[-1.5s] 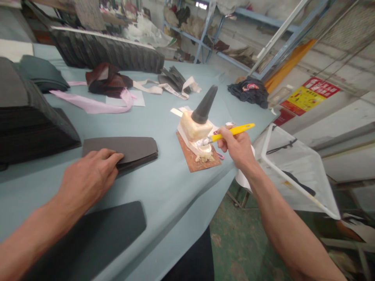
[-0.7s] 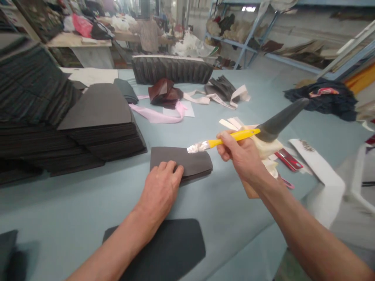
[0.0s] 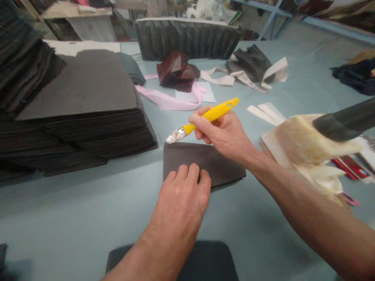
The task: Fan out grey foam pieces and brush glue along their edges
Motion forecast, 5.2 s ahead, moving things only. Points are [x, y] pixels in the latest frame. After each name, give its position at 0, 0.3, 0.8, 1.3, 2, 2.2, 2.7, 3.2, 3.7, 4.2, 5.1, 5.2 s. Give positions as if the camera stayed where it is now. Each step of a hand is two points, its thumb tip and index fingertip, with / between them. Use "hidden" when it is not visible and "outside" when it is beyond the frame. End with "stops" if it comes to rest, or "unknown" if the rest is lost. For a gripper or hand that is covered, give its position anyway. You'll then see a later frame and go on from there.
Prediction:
yellow-handled glue brush: [203, 120] [197, 120] [192, 123] [197, 125] [227, 129] [238, 130] [263, 133] [289, 139] [341, 150] [302, 204] [218, 211] [226, 209]
left hand: [192, 185]/[201, 176] [192, 187]/[201, 176] [191, 187]/[201, 178] [194, 183]/[200, 179] [188, 182]/[198, 176] [190, 181]/[197, 176] [192, 180]/[194, 175] [198, 180]/[195, 172] [197, 182]/[196, 170] unknown
right hand: [188, 113]/[193, 125] [179, 115]/[188, 125] [169, 121]/[182, 128] [174, 127]/[186, 131] [211, 131]/[213, 133] [223, 130]/[223, 133] [244, 133]/[247, 138] [269, 137]/[268, 143] [310, 145]/[304, 152] [269, 199]/[263, 196] [191, 231]/[201, 204] [199, 230]/[207, 203]

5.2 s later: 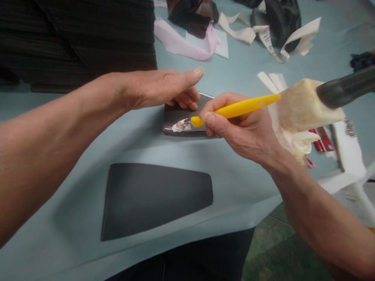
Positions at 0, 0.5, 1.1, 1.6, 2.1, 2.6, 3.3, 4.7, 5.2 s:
yellow-handled glue brush: [223, 113] [258, 117] [292, 119] [301, 113] [323, 133] [301, 160] outside hidden hidden
tapered grey foam piece: [191, 113] [191, 113] [191, 113] [191, 113] [191, 113] [199, 111] [207, 99] outside outside
left hand: [199, 71]/[196, 101] [202, 72]/[192, 100] [218, 70]/[187, 101] [213, 70]/[187, 102] [200, 131]/[194, 114] [198, 129]/[194, 114] [190, 102]/[191, 101] unknown
right hand: [198, 115]/[203, 122] [238, 120]/[233, 124] [282, 116]/[264, 123] [280, 103]/[281, 119] [301, 119]/[299, 137] [291, 146]/[280, 158] outside/[362, 187] unknown

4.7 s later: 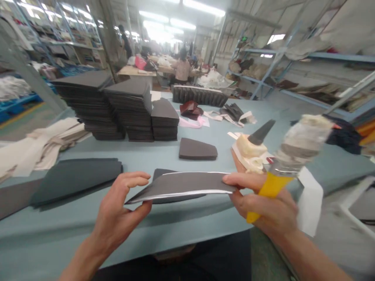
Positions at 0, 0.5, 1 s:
yellow-handled glue brush: [280, 173] [271, 176] [264, 178]
tapered grey foam piece: [185, 185] [201, 214] [193, 186]
left hand: [144, 191]/[146, 185] [150, 204]/[147, 199] [168, 198]/[158, 193]

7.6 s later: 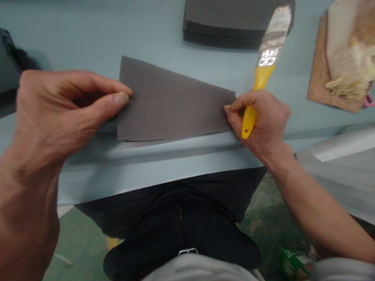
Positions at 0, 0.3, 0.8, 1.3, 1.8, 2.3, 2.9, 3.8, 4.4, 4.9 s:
yellow-handled glue brush: [264, 74] [264, 75] [264, 75] [264, 77] [264, 79] [264, 79] [263, 79] [262, 81] [262, 81] [259, 85]
tapered grey foam piece: [175, 104] [176, 105] [177, 105] [177, 106] [178, 107] [178, 108] [177, 108] [178, 108] stops
left hand: [129, 96]/[123, 86] [133, 101]/[128, 92] [138, 108]/[134, 102] [137, 112]/[139, 107] [133, 113]/[137, 108] [130, 114]/[136, 110] stops

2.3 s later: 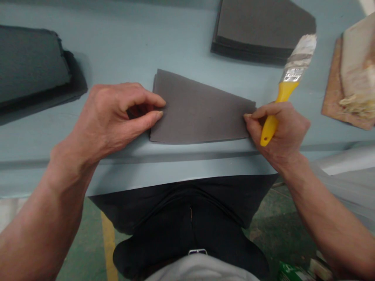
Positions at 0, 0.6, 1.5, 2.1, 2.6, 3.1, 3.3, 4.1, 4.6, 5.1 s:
yellow-handled glue brush: [286, 91] [285, 91] [284, 93] [284, 93] [280, 96] [280, 98] [279, 97] [299, 87] [247, 65] [224, 74]
tapered grey foam piece: [201, 112] [200, 111] [201, 111] [199, 111] [200, 114] [200, 115] [199, 114] [197, 112] [195, 112] [192, 113]
right hand: [246, 117]/[251, 120] [247, 116]/[251, 121] [246, 116]/[251, 118] [244, 116]/[249, 117] [244, 116]/[249, 118] [243, 116]/[249, 119] [243, 116]/[249, 119] [246, 113]/[251, 118] [205, 109]/[213, 103] [189, 116]/[200, 106]

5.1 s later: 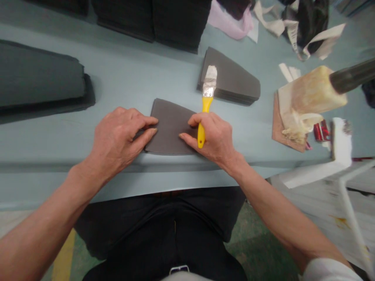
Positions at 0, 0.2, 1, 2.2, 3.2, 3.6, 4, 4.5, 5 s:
yellow-handled glue brush: [206, 106] [206, 106] [197, 112] [196, 112] [200, 116] [200, 117] [217, 114] [217, 126] [218, 126]
left hand: [155, 128]/[155, 123] [155, 130]/[155, 124] [152, 129]/[153, 123] [179, 133]/[178, 110] [181, 132]/[177, 110] [185, 131]/[184, 109] [189, 131]/[183, 109] [188, 131]/[182, 108] [205, 136]/[203, 116]
right hand: [180, 133]/[188, 126] [179, 134]/[187, 126] [173, 143]/[183, 128] [185, 129]/[181, 128] [187, 132]/[183, 129] [191, 131]/[183, 127] [203, 126]/[198, 121] [207, 132]/[202, 133] [208, 136]/[203, 132]

